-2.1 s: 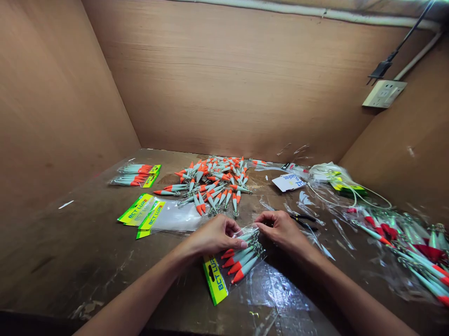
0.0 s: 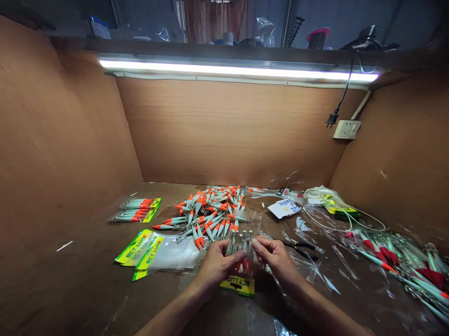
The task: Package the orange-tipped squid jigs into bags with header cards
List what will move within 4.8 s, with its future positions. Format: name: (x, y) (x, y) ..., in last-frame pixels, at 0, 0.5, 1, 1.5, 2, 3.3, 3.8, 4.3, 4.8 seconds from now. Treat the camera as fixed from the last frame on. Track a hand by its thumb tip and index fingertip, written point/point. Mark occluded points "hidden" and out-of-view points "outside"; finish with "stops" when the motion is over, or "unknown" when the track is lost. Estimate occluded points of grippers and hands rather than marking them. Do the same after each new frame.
filled jig bag with yellow-green header: (240, 264) (241, 268) (244, 269) (247, 268) (240, 266) (245, 279) (248, 295) (248, 309) (240, 279)
left hand: (249, 253)/(246, 255) (249, 255)/(247, 253) (248, 253)/(246, 253) (250, 251)/(246, 253) (247, 251)/(245, 251) (253, 260)/(250, 259) (243, 242)/(247, 241) (239, 250)/(244, 258) (229, 231)/(234, 225)
right hand: (253, 243)/(255, 260) (247, 255)/(250, 256) (247, 255)/(246, 252) (248, 252)/(244, 245) (248, 253)/(246, 251) (260, 237)/(258, 245) (256, 241)/(251, 228) (241, 239)/(238, 246) (315, 189)/(309, 189)

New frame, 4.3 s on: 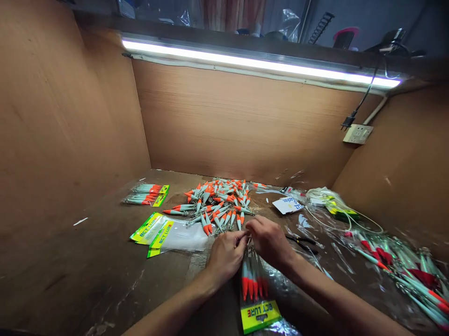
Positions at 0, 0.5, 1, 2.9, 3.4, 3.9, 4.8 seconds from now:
filled jig bag with yellow-green header: (255, 287) (250, 262) (252, 269) (250, 292) (252, 295) (245, 317) (147, 177)
left hand: (249, 237)/(252, 245) (241, 219)/(244, 214) (250, 229)/(252, 230) (247, 275)/(253, 262) (241, 318)/(254, 278) (235, 334)/(259, 313) (187, 232)/(182, 233)
right hand: (250, 228)/(247, 233) (325, 187)/(317, 187) (260, 235)/(260, 238) (266, 265)/(261, 273) (275, 252)/(264, 251) (265, 240)/(257, 239) (280, 219)/(276, 210)

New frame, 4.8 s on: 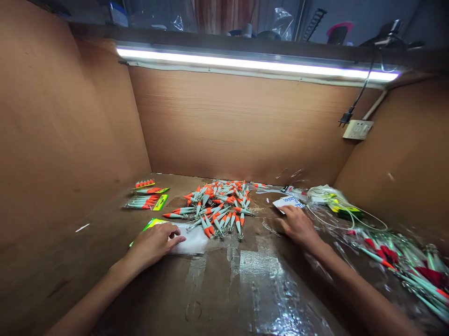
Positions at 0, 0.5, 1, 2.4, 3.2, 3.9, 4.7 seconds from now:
folded white card with blue lettering: (288, 203) (292, 196) (234, 215) (238, 233) (238, 241) (239, 240) (240, 246)
orange-tipped squid jig: hidden hidden hidden (241, 231) (239, 252) (241, 251) (242, 258)
orange-tipped squid jig: hidden hidden hidden hidden hidden (262, 220) (242, 248)
left hand: (187, 234)/(182, 236) (240, 244)/(241, 217) (236, 240)/(219, 203) (227, 248)/(236, 216) (228, 255)/(237, 220) (230, 254)/(236, 220) (232, 262)/(239, 225)
right hand: (280, 219)/(276, 210) (275, 206)/(274, 200) (252, 203)/(254, 205) (248, 233)/(245, 233) (251, 202)/(248, 203) (269, 225)/(265, 222) (250, 198)/(243, 199)

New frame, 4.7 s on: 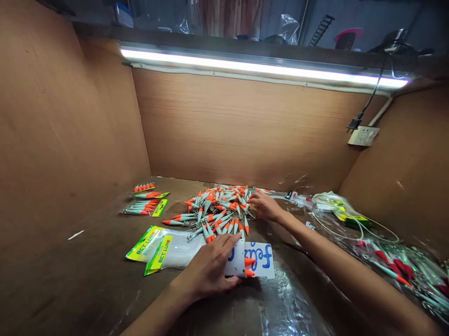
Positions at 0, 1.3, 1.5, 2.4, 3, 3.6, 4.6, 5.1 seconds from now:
folded white card with blue lettering: (247, 259) (251, 265) (246, 267) (251, 280) (263, 286) (260, 282) (270, 271) (265, 281)
orange-tipped squid jig: (249, 273) (256, 277) (258, 283) (257, 299) (274, 303) (269, 300) (277, 291) (276, 300)
orange-tipped squid jig: (249, 262) (255, 266) (258, 275) (258, 290) (274, 296) (270, 290) (277, 282) (276, 291)
orange-tipped squid jig: (249, 198) (261, 250) (261, 256) (258, 281) (272, 283) (268, 280) (277, 273) (276, 282)
orange-tipped squid jig: hidden hidden hidden (279, 209) (274, 235) (268, 271) (277, 264) (275, 273)
orange-tipped squid jig: hidden hidden hidden hidden hidden (256, 205) (283, 257) (273, 266)
left hand: (238, 279)/(245, 236) (244, 284)/(248, 240) (248, 290)/(250, 244) (236, 302)/(248, 253) (250, 313)/(255, 261) (248, 311)/(252, 258) (248, 288)/(258, 247) (258, 311)/(260, 262)
right hand: (254, 206)/(247, 206) (271, 251)/(272, 253) (256, 265)/(259, 269) (282, 209)/(277, 204) (273, 280)/(271, 279) (256, 209)/(257, 216) (294, 262)/(288, 261) (274, 263)/(267, 259)

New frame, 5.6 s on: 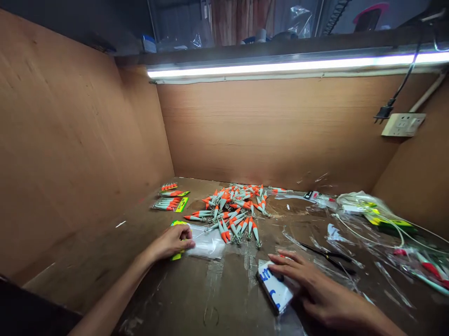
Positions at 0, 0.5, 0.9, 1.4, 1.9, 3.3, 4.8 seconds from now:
folded white card with blue lettering: (276, 287) (284, 285) (284, 285) (276, 276) (334, 309) (310, 287) (302, 289)
orange-tipped squid jig: hidden hidden hidden hidden hidden (306, 269) (295, 270)
orange-tipped squid jig: hidden hidden hidden hidden hidden (306, 277) (296, 278)
orange-tipped squid jig: hidden hidden hidden hidden hidden (308, 287) (298, 286)
orange-tipped squid jig: hidden hidden hidden hidden hidden (310, 298) (300, 294)
clear bag with yellow-green header: (195, 238) (211, 226) (258, 264) (239, 258) (239, 279) (248, 299) (254, 277)
left hand: (195, 242)/(189, 240) (202, 229)/(200, 230) (264, 240)/(261, 209) (256, 225)/(251, 239) (263, 251)/(258, 262) (272, 275)/(258, 277) (282, 271)/(285, 256)
right hand: (304, 299)/(273, 268) (292, 254)/(279, 235) (283, 251)/(281, 253) (274, 308)/(272, 252) outside/(325, 323) (340, 315)/(314, 271) (327, 314)/(299, 267)

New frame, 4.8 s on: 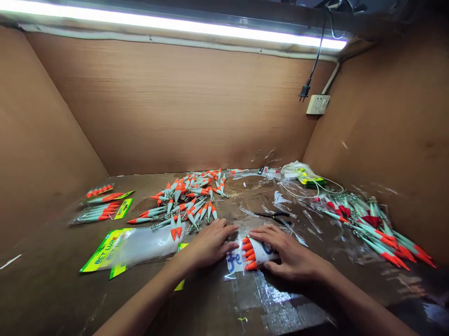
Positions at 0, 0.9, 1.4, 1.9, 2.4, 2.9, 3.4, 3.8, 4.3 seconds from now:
folded white card with blue lettering: (253, 254) (252, 252) (253, 252) (243, 259) (236, 252) (236, 254) (239, 254) (240, 254) (237, 234)
orange-tipped squid jig: (246, 241) (244, 242) (244, 241) (237, 246) (229, 237) (229, 242) (231, 243) (233, 242) hidden
orange-tipped squid jig: (248, 246) (245, 247) (245, 247) (239, 252) (230, 243) (230, 248) (231, 249) (234, 248) hidden
orange-tipped squid jig: (249, 253) (247, 253) (246, 253) (240, 258) (232, 250) (232, 255) (233, 255) (235, 254) hidden
orange-tipped squid jig: (250, 259) (248, 258) (247, 259) (243, 264) (234, 256) (233, 260) (235, 261) (237, 259) hidden
orange-tipped squid jig: (252, 266) (249, 266) (248, 265) (243, 271) (236, 264) (235, 268) (236, 268) (237, 266) hidden
clear bag with yellow-green header: (207, 263) (209, 264) (207, 263) (208, 267) (209, 266) (214, 264) (213, 262) (215, 261) (195, 252)
left hand: (237, 245)/(239, 231) (245, 238)/(234, 241) (231, 247)/(235, 251) (224, 248)/(228, 228) (216, 247)/(219, 233) (225, 274)/(227, 237) (229, 289)/(231, 238) (230, 290)/(232, 237) (248, 259)/(241, 225)
right hand: (271, 265)/(249, 237) (268, 265)/(252, 233) (265, 266)/(250, 233) (261, 272)/(243, 246) (257, 263)/(244, 248) (255, 272)/(245, 251) (252, 272)/(245, 246) (252, 268)/(244, 233) (240, 250)/(215, 211)

